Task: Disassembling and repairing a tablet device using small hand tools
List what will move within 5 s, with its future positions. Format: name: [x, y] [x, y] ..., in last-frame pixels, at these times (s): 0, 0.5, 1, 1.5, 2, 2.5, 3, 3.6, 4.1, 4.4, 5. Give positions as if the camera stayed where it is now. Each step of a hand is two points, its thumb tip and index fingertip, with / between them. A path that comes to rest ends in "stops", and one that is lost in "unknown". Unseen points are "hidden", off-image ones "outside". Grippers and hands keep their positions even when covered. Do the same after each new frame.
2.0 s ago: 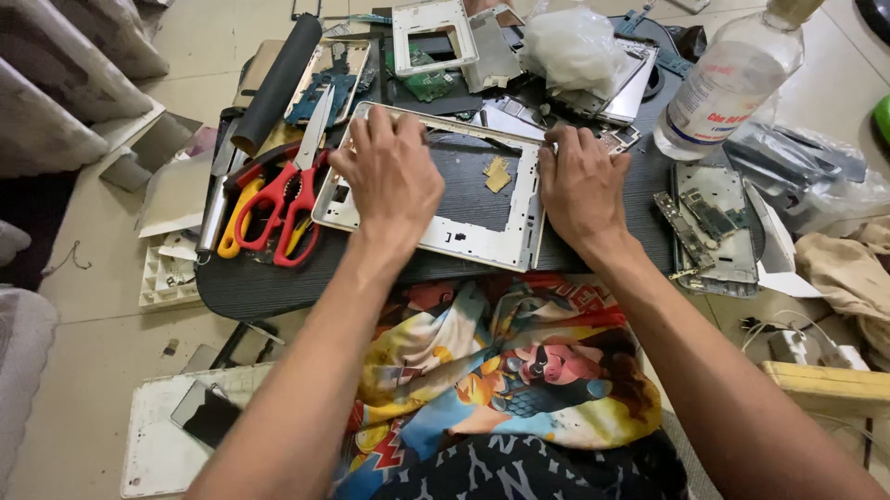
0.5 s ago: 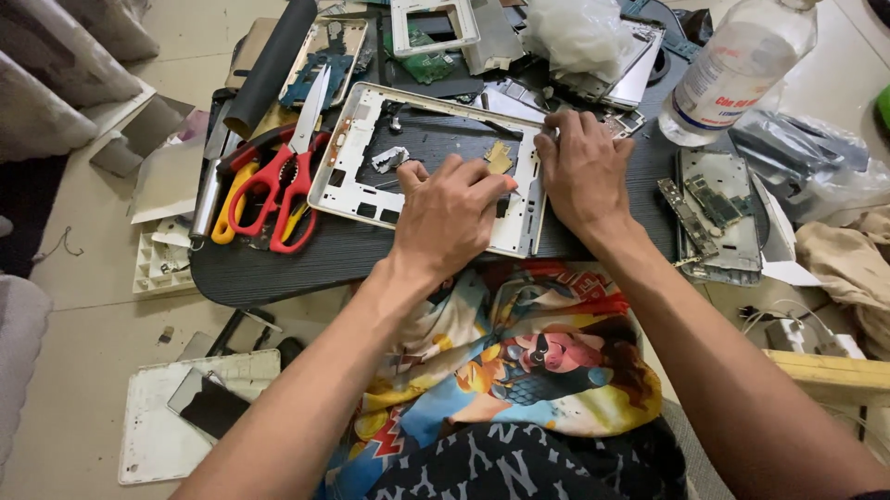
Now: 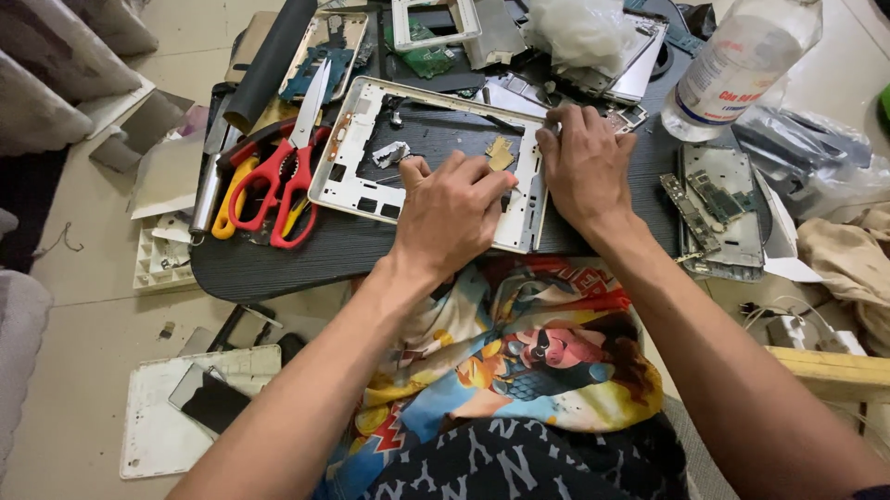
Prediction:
white tablet frame: [432, 164] [432, 164] [432, 163] [432, 162] [436, 169] [437, 167] [437, 171] [445, 172] [461, 169] [479, 171] [460, 176]
yellow and black brush: [293, 215] [293, 215] [293, 215] [293, 215] [293, 215] [293, 215] [293, 215] hidden hidden hidden [464, 173]
left hand: [496, 192]/[508, 190] [502, 194]/[508, 197] [504, 194]/[507, 197] [497, 203]/[502, 206] [504, 223]/[513, 224] [502, 236]/[517, 232] [439, 186]/[461, 171] [317, 148]/[326, 134] [331, 153]/[334, 138] [335, 155]/[340, 143] [487, 174]/[520, 169]
right hand: [538, 130]/[552, 117] [537, 130]/[552, 115] [538, 130]/[552, 115] [540, 129]/[554, 114] [537, 130]/[553, 115] [545, 124]/[556, 112] [541, 129]/[551, 115] [542, 125]/[552, 113] [553, 126]/[577, 96] [582, 116]/[602, 88] [554, 125]/[575, 100]

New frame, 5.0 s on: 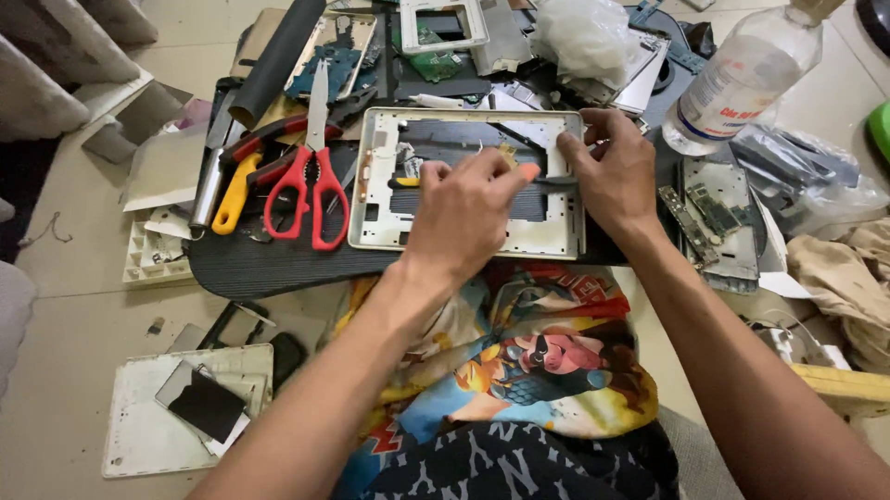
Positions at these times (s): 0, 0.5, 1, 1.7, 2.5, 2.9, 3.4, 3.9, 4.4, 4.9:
white tablet frame: [467, 183] [465, 188] [466, 189] [467, 190] [460, 197] [463, 195] [461, 194] [461, 202] [457, 193] [456, 192]
yellow and black brush: [480, 181] [476, 179] [480, 196] [480, 185] [484, 159] [488, 150] [497, 144] [484, 175] [477, 236] [420, 229]
left hand: [499, 182]/[531, 179] [498, 181]/[529, 192] [510, 199]/[547, 211] [498, 187]/[526, 199] [503, 156]/[515, 159] [499, 146]/[519, 146] [506, 139]/[520, 139] [482, 183]/[493, 186] [514, 228]/[513, 233] [430, 240]/[444, 254]
right hand: [562, 138]/[583, 114] [553, 143]/[575, 125] [556, 142]/[572, 124] [557, 140]/[574, 121] [565, 187]/[570, 174] [572, 183]/[566, 173] [571, 182]/[565, 171] [560, 167]/[560, 150] [557, 152]/[558, 138] [553, 152]/[554, 139]

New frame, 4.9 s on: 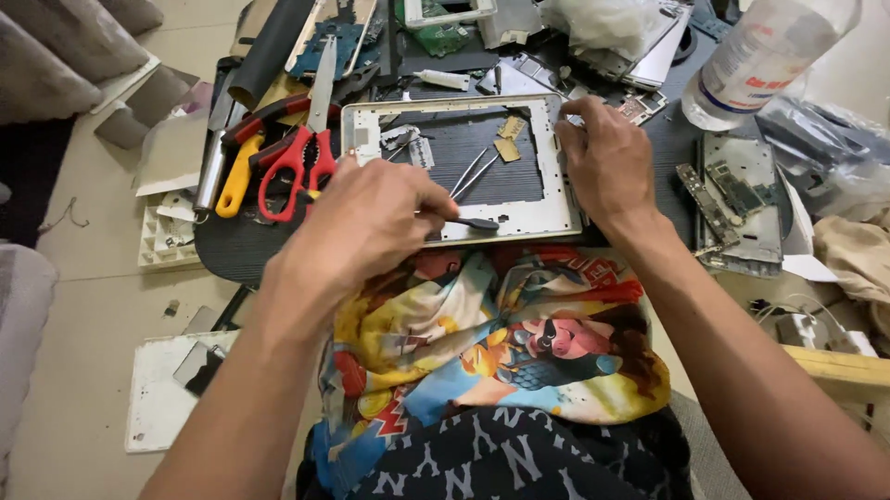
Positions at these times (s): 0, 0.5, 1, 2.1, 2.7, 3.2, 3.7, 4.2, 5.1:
white tablet frame: [458, 171] [455, 175] [453, 177] [455, 177] [528, 99] [522, 96] [522, 99] [516, 101] [507, 96]
metal tweezers: [473, 174] [473, 174] [473, 174] [469, 169] [417, 182] [429, 203] [428, 197] [423, 197] [374, 138]
yellow and black brush: [410, 211] [465, 219] [476, 238] [450, 128] stops
left hand: [429, 222]/[444, 237] [493, 218]/[508, 237] [514, 233]/[523, 242] [474, 198]/[467, 171] [418, 198]/[421, 179] [435, 210]/[435, 205] [437, 199]/[436, 197] [428, 198]/[430, 192] [406, 139]/[394, 160]
right hand: [560, 126]/[562, 111] [561, 124]/[560, 108] [553, 129]/[555, 115] [535, 190]/[593, 152] [595, 118]/[605, 121] [587, 122]/[606, 113] [585, 121]/[602, 120] [575, 129]/[596, 125] [618, 119]/[603, 122]

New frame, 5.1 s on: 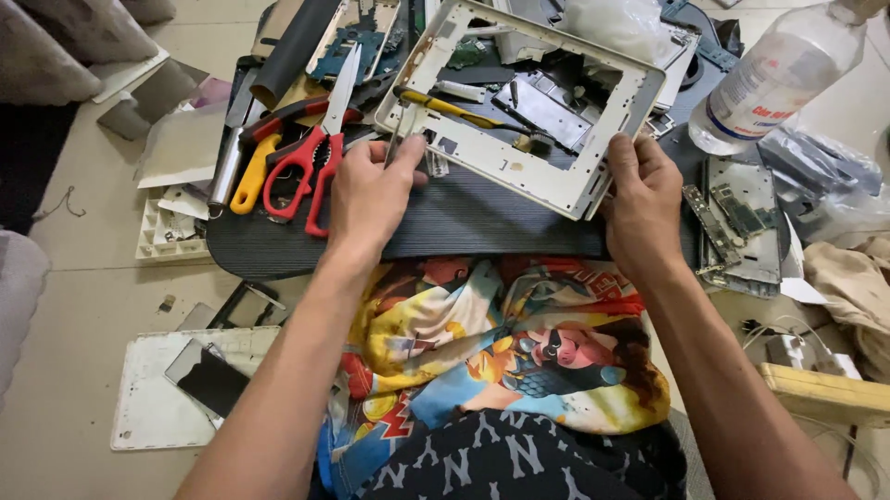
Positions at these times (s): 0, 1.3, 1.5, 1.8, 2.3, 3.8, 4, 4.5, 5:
white tablet frame: [520, 107] [484, 117] [484, 117] [484, 119] [480, 117] [481, 119] [482, 119] [470, 118] [472, 118]
metal tweezers: [398, 136] [372, 125] [368, 122] [366, 123] [364, 122] [366, 123] [363, 121] [345, 117] [346, 120]
left hand: [422, 141]/[407, 162] [400, 133]/[407, 153] [402, 132]/[394, 146] [402, 134]/[391, 148] [400, 136]/[385, 148] [403, 132]/[390, 147] [399, 130]/[386, 144] [377, 120]/[378, 134] [376, 120]/[382, 135]
right hand: [624, 135]/[609, 137] [591, 168]/[577, 164] [595, 161]/[578, 161] [608, 146]/[590, 155] [603, 149]/[595, 150] [610, 150]/[593, 139] [607, 152]/[591, 129] [572, 166]/[569, 163] [580, 168]/[573, 161]

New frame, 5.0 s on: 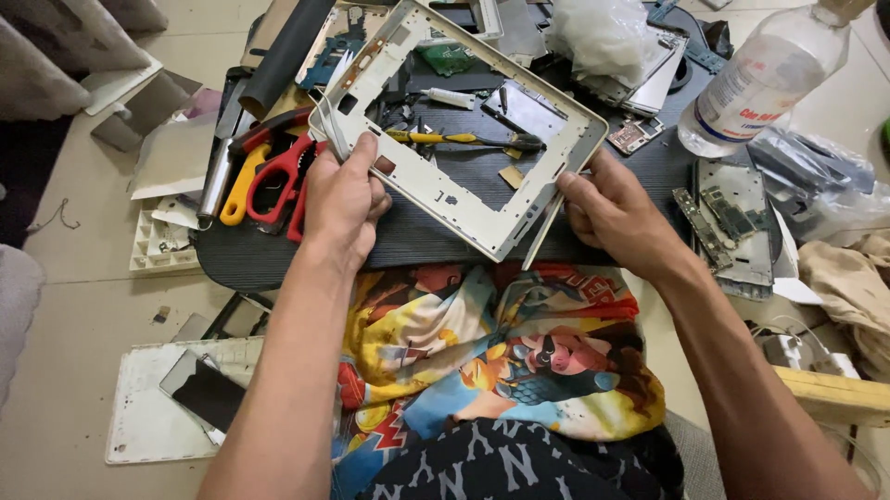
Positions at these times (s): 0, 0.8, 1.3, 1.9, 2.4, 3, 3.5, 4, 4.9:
white tablet frame: [459, 128] [460, 126] [452, 123] [457, 152] [447, 156] [444, 161] [448, 156] [452, 163] [459, 165]
right hand: [568, 175]/[561, 168] [549, 195]/[557, 154] [569, 181]/[560, 159] [564, 185]/[564, 155] [553, 196]/[557, 188] [543, 204]/[549, 198] [538, 215]/[547, 201] [555, 194]/[563, 208] [585, 183]/[582, 171]

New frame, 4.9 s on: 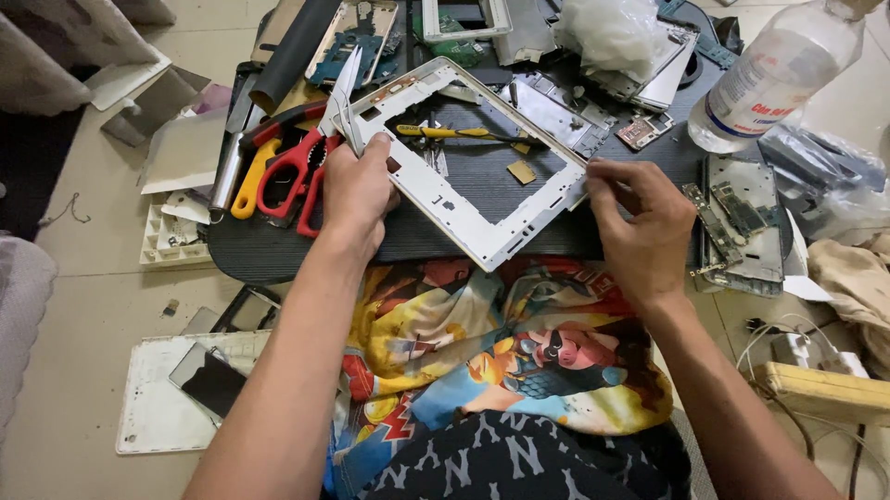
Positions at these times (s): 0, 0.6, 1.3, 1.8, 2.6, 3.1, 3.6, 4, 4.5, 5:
white tablet frame: [466, 160] [465, 156] [468, 144] [494, 136] [514, 119] [511, 111] [468, 121] [418, 105] stops
metal tweezers: [349, 129] [345, 124] [354, 125] [380, 142] [422, 157] [408, 143] [397, 139] [354, 133] stops
left hand: [378, 136]/[383, 150] [374, 134]/[378, 148] [391, 138]/[394, 156] [402, 137]/[384, 139] [419, 155]/[428, 173] [424, 156]/[417, 178] [440, 119]/[434, 148] [390, 123]/[396, 123] stops
right hand: [593, 179]/[590, 167] [576, 192]/[573, 183] [613, 148]/[643, 136] [597, 130]/[600, 128] [611, 133]/[607, 135] [623, 131]/[612, 137] [585, 132]/[573, 139] [551, 171]/[522, 199] [539, 170]/[517, 199] [541, 164]/[520, 193]

